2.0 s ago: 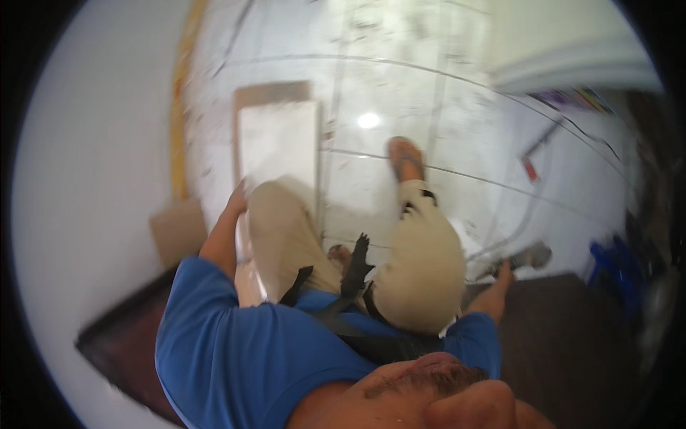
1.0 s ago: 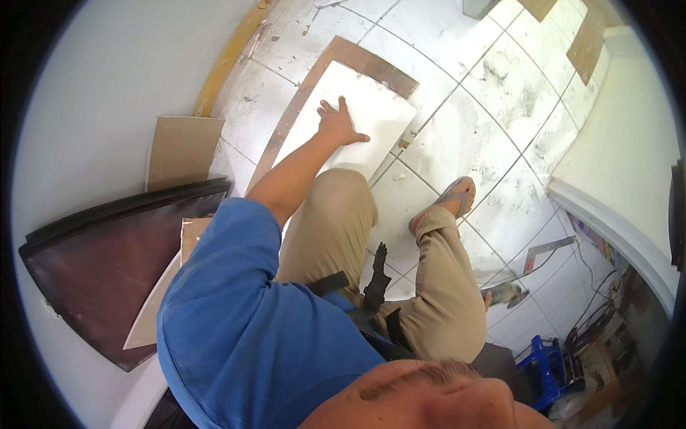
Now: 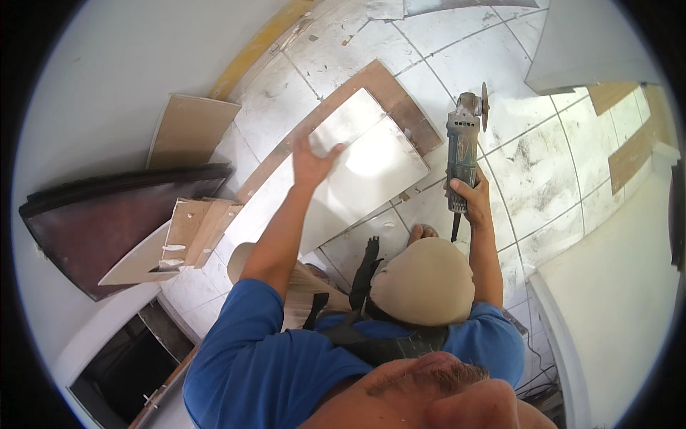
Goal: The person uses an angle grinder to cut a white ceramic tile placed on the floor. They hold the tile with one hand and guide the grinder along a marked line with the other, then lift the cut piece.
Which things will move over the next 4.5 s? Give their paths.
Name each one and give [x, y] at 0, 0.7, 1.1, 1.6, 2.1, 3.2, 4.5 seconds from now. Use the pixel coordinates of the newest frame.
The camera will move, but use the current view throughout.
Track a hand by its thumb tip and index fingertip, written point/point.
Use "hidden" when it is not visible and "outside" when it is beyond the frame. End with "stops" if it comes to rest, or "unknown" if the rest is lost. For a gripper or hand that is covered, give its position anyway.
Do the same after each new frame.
angle grinder: [463, 148] [448, 144] [461, 116] [508, 143] [490, 157] [424, 149] [409, 120]
white ceramic tile: [334, 180] [330, 178] [338, 163] [328, 168] [334, 169] [327, 165] [327, 165]
left hand: [341, 151]/[302, 131] [308, 151]/[291, 150] [319, 122]/[298, 122] [369, 179]/[350, 127] [377, 171]/[360, 123] [384, 183]/[351, 137] [415, 204]/[396, 146]
right hand: [449, 184]/[453, 165] [428, 176]/[440, 155] [442, 145]/[455, 126] [473, 191]/[480, 151] [462, 206]/[470, 177] [416, 190]/[423, 164] [407, 160]/[397, 146]

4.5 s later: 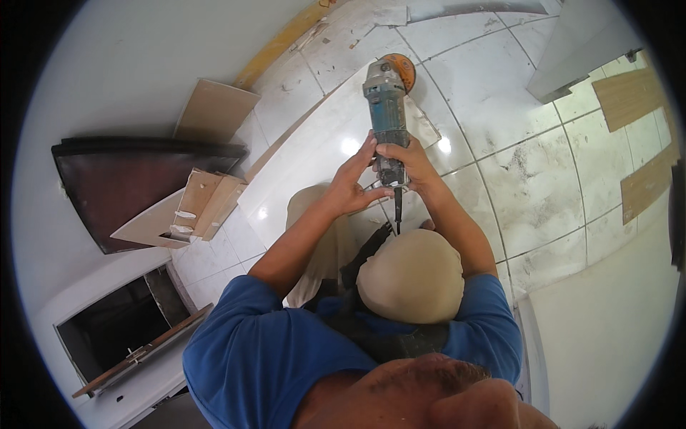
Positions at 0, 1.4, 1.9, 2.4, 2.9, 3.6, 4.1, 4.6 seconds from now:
angle grinder: [388, 113] [358, 131] [372, 120] [381, 121] [366, 130] [363, 127] [369, 123] [375, 120]
left hand: [391, 195]/[374, 136] [343, 140]/[361, 140] [425, 149]/[421, 120] [429, 148]/[429, 133] [429, 152]/[429, 125] [399, 144]/[396, 128] [366, 171]/[371, 156] [398, 199]/[377, 158]
right hand: [380, 149]/[377, 137] [364, 176]/[377, 141] [374, 174]/[388, 142] [379, 171]/[392, 134] [370, 182]/[378, 145] [367, 180]/[375, 144] [369, 166]/[376, 140] [375, 163]/[379, 143]

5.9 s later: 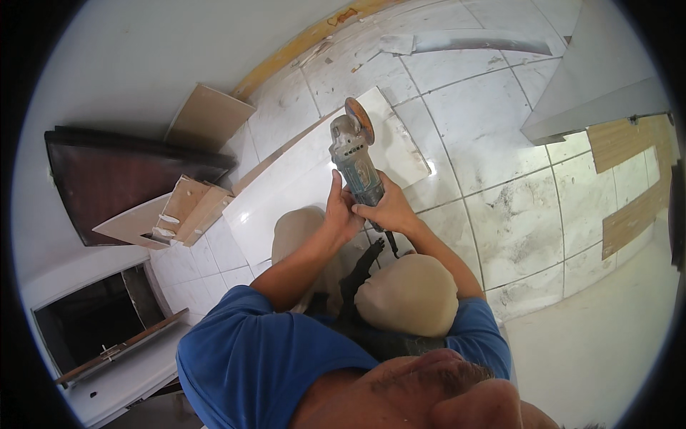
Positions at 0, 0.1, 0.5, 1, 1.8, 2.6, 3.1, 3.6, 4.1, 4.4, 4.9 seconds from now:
angle grinder: [356, 159] [356, 158] [352, 160] [359, 157] [360, 156] [373, 153] [380, 149] [396, 142] [396, 138] [387, 133] [371, 109]
left hand: [330, 169]/[371, 175] [331, 169]/[370, 175] [329, 167]/[367, 175] [337, 163]/[372, 171] [338, 165]/[373, 171] [350, 155]/[382, 160] [355, 145]/[388, 154] [370, 132]/[402, 142] [367, 124]/[406, 140] [357, 122]/[402, 137] [388, 125]/[386, 121]
right hand: [356, 208]/[367, 173] [357, 207]/[368, 172] [356, 206]/[370, 170] [361, 202]/[376, 167] [359, 203]/[369, 171] [366, 199]/[371, 174] [368, 195]/[374, 169] [380, 185]/[386, 159] [379, 182]/[386, 156] [374, 175]/[389, 147] [374, 149]/[388, 122]

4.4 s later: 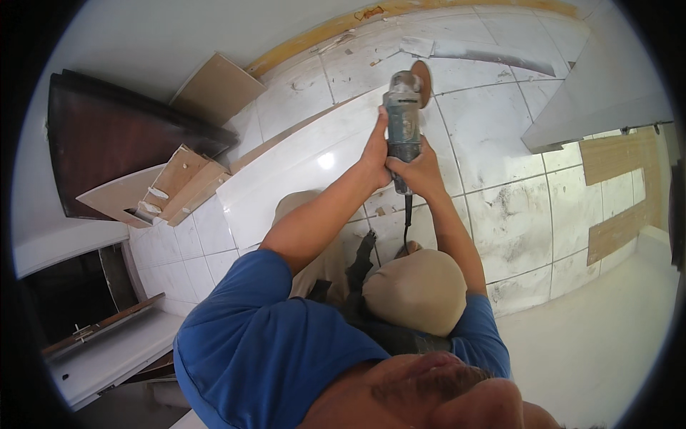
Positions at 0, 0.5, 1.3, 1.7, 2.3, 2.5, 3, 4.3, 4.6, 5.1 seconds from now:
angle grinder: [404, 122] [388, 99] stops
left hand: [378, 107]/[416, 129] [403, 116]/[399, 114] [392, 107]/[398, 108] stops
right hand: [388, 159]/[402, 137] [387, 137]/[402, 115] [387, 129]/[400, 113] stops

